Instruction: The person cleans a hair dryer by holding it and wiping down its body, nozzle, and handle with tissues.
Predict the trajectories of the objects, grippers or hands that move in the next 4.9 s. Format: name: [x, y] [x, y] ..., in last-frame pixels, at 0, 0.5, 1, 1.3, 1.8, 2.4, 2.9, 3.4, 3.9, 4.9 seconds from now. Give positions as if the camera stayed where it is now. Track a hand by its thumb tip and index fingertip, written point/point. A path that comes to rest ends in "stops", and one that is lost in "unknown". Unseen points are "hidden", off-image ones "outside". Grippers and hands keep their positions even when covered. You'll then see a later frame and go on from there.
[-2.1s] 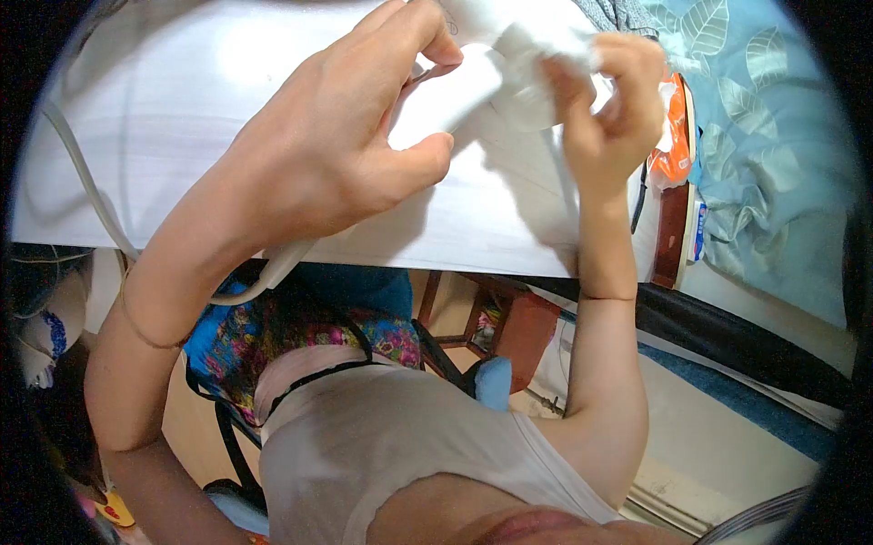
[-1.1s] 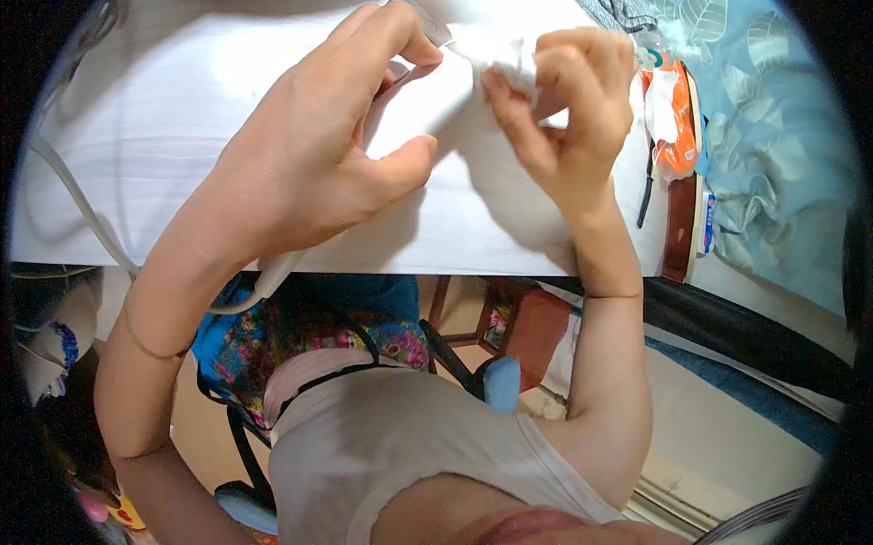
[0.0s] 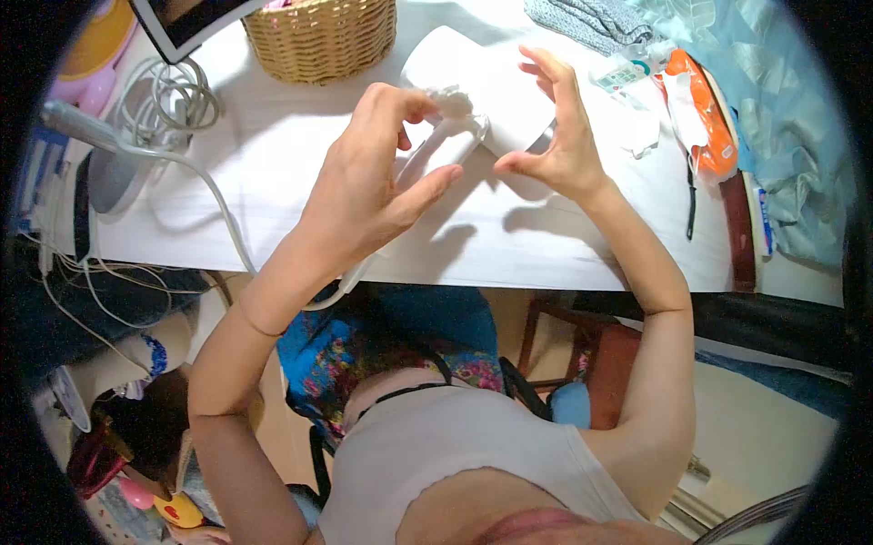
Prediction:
white hair dryer: [467, 131] [463, 131] [455, 157] [456, 134] [423, 207] [460, 133] [460, 133] [457, 137] [463, 132] [456, 144]
small crumpled white tissue: [452, 104] [465, 36] [519, 95] [486, 58] [536, 126] [453, 29] [389, 104] [459, 92] [390, 98] [418, 119]
left hand: [453, 169]/[429, 111] [456, 48]/[464, 36] [504, 106]/[514, 86] [468, 61]/[481, 40] [511, 128]/[530, 116] [451, 52]/[443, 37] [375, 119]/[381, 109] [435, 106]/[444, 95] [372, 106]/[375, 99] [407, 125]/[400, 121]
right hand: [483, 170]/[525, 51] [487, 148]/[517, 68] [488, 143]/[522, 59] [483, 146]/[522, 58] [483, 149]/[521, 57] [483, 150]/[519, 76] [490, 145]/[528, 74] [488, 149]/[522, 75] [494, 141]/[529, 73] [483, 154]/[522, 69]

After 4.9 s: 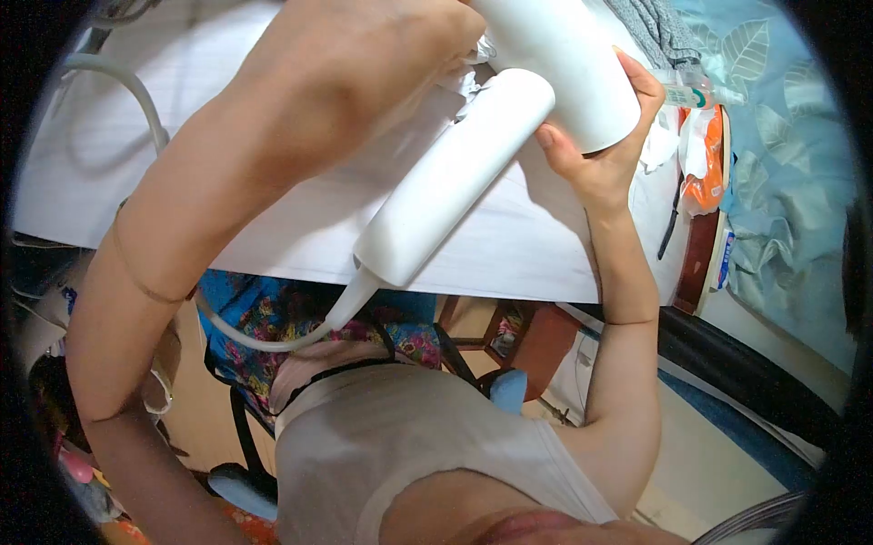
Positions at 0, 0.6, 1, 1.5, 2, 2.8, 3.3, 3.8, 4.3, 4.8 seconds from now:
white hair dryer: [507, 109] [548, 122] [562, 137] [573, 155] [589, 78] [573, 143] [496, 88] stops
small crumpled white tissue: [475, 57] [422, 35] [504, 76] [537, 143] [528, 129] [511, 107] [445, 12] [658, 22] [628, 14] [603, 9]
large white tissue: [660, 140] [660, 140] [660, 140] [660, 140] [660, 140] [660, 140] [660, 140] [647, 160] [748, 260] [629, 142]
left hand: [454, 60]/[443, 50] [410, 4]/[399, 3] [467, 27]/[452, 43] [511, 153]/[496, 142] [484, 145]/[487, 121] [469, 81]/[453, 61] [483, 13]/outside [702, 43]/[705, 40] [800, 240]/[776, 206] [717, 211]/[651, 30]
right hand: [527, 131]/[614, 52] [563, 126]/[615, 54] [567, 125]/[618, 59] [565, 127]/[621, 58] [560, 136]/[624, 62] [575, 137]/[617, 65] [558, 137]/[623, 56] [649, 165]/[652, 154] [763, 290]/[759, 255] [769, 248]/[764, 185]

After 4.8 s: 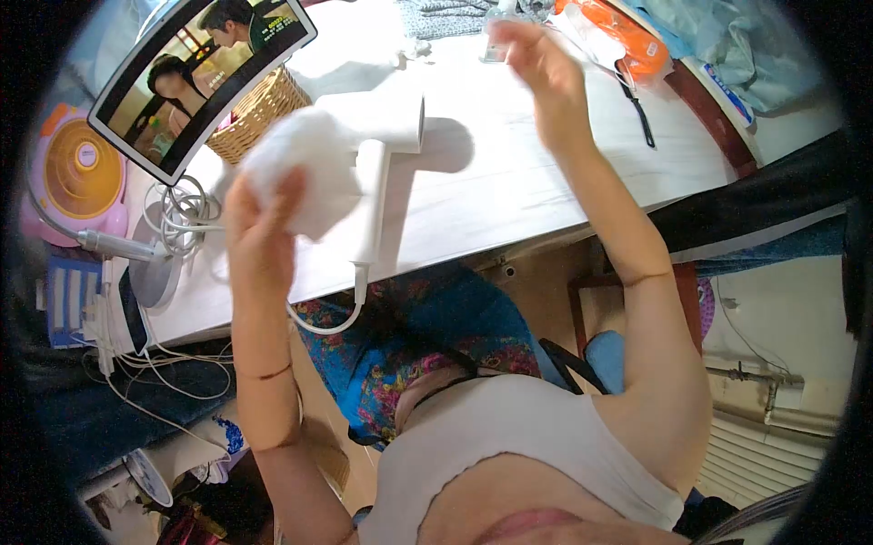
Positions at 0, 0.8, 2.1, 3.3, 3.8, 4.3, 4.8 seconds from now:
white hair dryer: [372, 157] [372, 157] [372, 157] [392, 145] [415, 140] [398, 126] [406, 163]
large white tissue: [303, 170] [244, 213] [258, 224] [332, 187] [410, 199] [353, 161] [347, 183]
small clear spray bottle: [496, 41] [386, 184] [456, 26] [445, 36] stops
left hand: [288, 173]/[287, 148] [266, 193]/[269, 159] [256, 221]/[261, 190] [354, 239]/[350, 186] [388, 324]/[366, 219] [356, 189]/[365, 168] [357, 169]/[379, 175]
right hand: [506, 52]/[492, 29] [355, 225]/[316, 129] [433, 24]/outside [396, 153]/[390, 89] [399, 139]/[410, 77] [394, 152]/[402, 83] [400, 170]/[405, 87]

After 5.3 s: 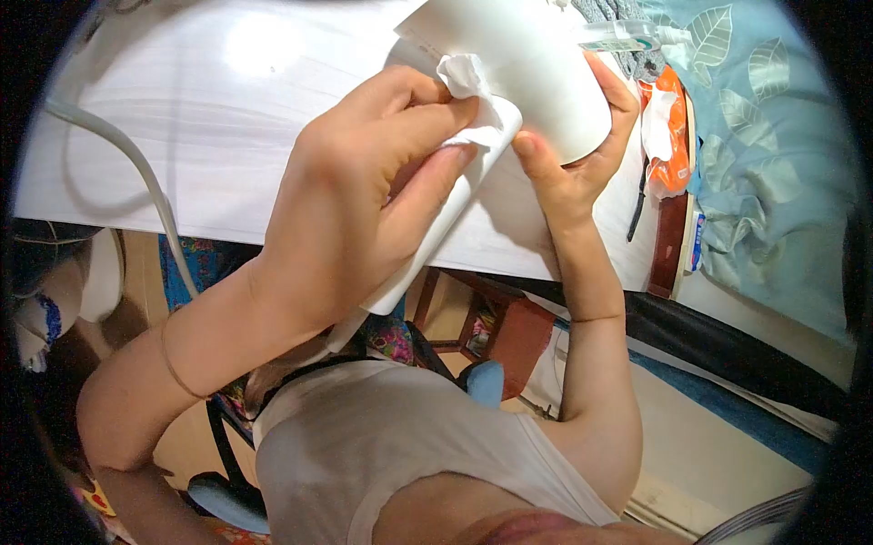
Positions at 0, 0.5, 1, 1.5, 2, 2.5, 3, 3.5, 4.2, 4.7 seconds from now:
white hair dryer: [499, 125] [508, 84] [483, 67] [481, 63] [537, 81] [596, 102] [563, 56] [509, 169] [514, 162] [519, 153]
large white tissue: [468, 95] [515, 140] [505, 121] [474, 98] [598, 89] [706, 210] [639, 81] [584, 284] [564, 228] [490, 160]
left hand: [446, 156]/[463, 113] [439, 196]/[489, 119] [432, 227]/[474, 98] [439, 220]/[451, 85] [613, 292]/[575, 126] [640, 339]/[684, 256] [532, 238]/[597, 95] [526, 348]/[567, 288] [500, 363]/[543, 227] [484, 238]/[471, 173]
right hand: [501, 135]/[586, 58] [492, 130]/[561, 50] [487, 134]/[563, 57] [499, 129]/[566, 50] [550, 104]/[552, 51] [576, 108]/[565, 54] [578, 116]/[557, 53] [587, 108]/[550, 62] [603, 99]/[559, 65] [609, 91]/[570, 59]

